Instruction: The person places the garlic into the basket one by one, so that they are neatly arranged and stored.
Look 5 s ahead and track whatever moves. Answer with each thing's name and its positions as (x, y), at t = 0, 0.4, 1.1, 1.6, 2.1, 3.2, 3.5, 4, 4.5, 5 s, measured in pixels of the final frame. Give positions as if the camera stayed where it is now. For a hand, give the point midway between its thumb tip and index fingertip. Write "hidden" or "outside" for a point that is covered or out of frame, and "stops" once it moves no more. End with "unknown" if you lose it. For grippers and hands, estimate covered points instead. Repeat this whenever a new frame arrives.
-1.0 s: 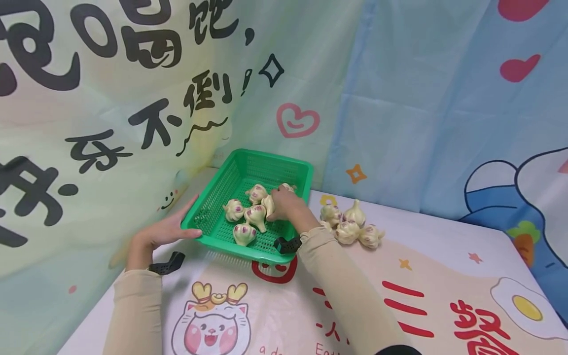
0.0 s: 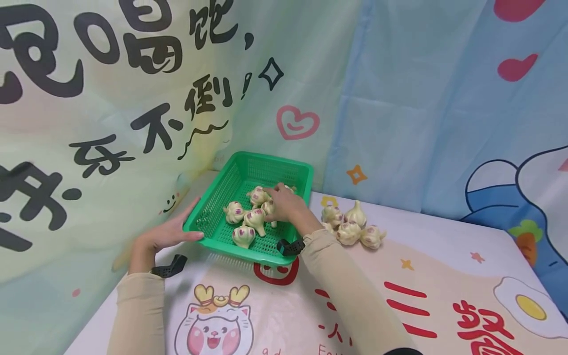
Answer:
right hand: (270, 202) (281, 190) (325, 215) (323, 229) (324, 231) (320, 235) (320, 235) stops

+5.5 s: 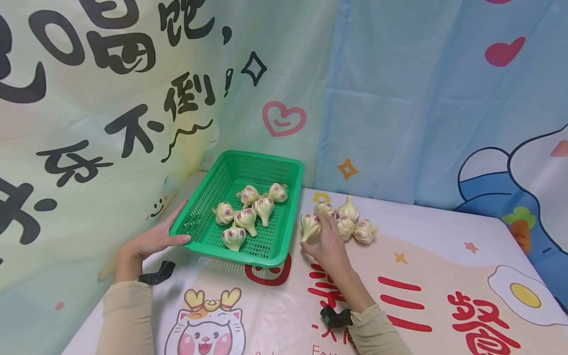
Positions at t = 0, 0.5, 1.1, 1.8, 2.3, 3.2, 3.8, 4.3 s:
garlic bulb: (310, 225) (310, 221) (312, 215) (304, 214) (295, 218) (284, 214) (276, 198) (271, 194)
right hand: (315, 227) (316, 223) (319, 219) (312, 219) (303, 223) (293, 216) (283, 200) (279, 194)

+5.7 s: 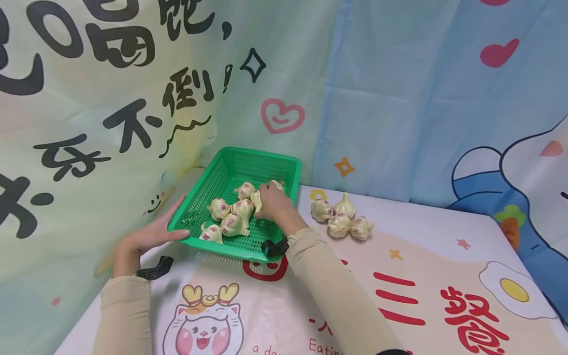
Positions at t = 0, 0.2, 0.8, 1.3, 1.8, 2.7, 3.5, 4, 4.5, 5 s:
garlic bulb: (257, 199) (257, 201) (257, 205) (262, 220) (264, 211) stops
right hand: (266, 202) (265, 203) (265, 206) (261, 200) (267, 184) (344, 189) (374, 204) (381, 214) (368, 219) (377, 220)

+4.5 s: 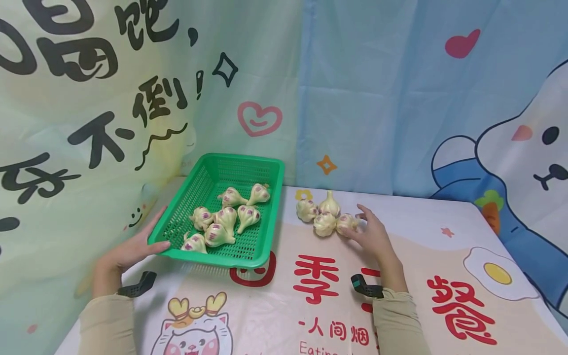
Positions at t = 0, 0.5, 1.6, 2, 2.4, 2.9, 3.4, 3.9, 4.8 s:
garlic bulb: (347, 225) (349, 220) (346, 215) (348, 214) (351, 215) (350, 214) (354, 212) (354, 205) (330, 199)
right hand: (354, 215) (362, 214) (348, 213) (350, 213) (352, 213) (353, 213) (359, 213) (358, 206) (335, 202)

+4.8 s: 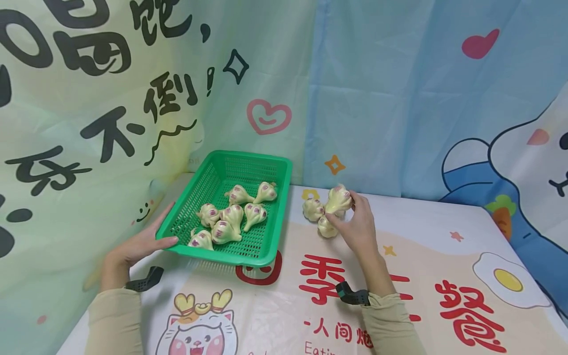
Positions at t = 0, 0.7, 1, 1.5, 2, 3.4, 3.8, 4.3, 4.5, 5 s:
garlic bulb: (339, 199) (317, 201) (308, 203) (293, 209) (276, 219) (253, 218) (250, 218) stops
right hand: (343, 203) (322, 205) (313, 208) (301, 212) (284, 222) (258, 222) (257, 218) stops

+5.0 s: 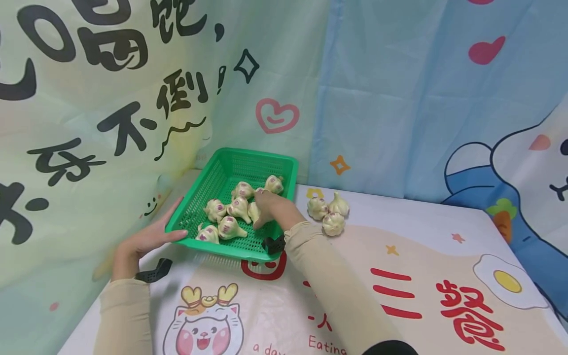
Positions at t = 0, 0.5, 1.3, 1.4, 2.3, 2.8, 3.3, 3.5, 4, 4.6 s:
garlic bulb: (333, 224) (333, 224) (333, 224) (333, 224) (333, 224) (333, 224) (334, 225) (334, 225) (335, 230) (343, 233)
right hand: (263, 213) (262, 214) (258, 211) (257, 208) (326, 198) (342, 218) (343, 221) (341, 222) (343, 223) (342, 228)

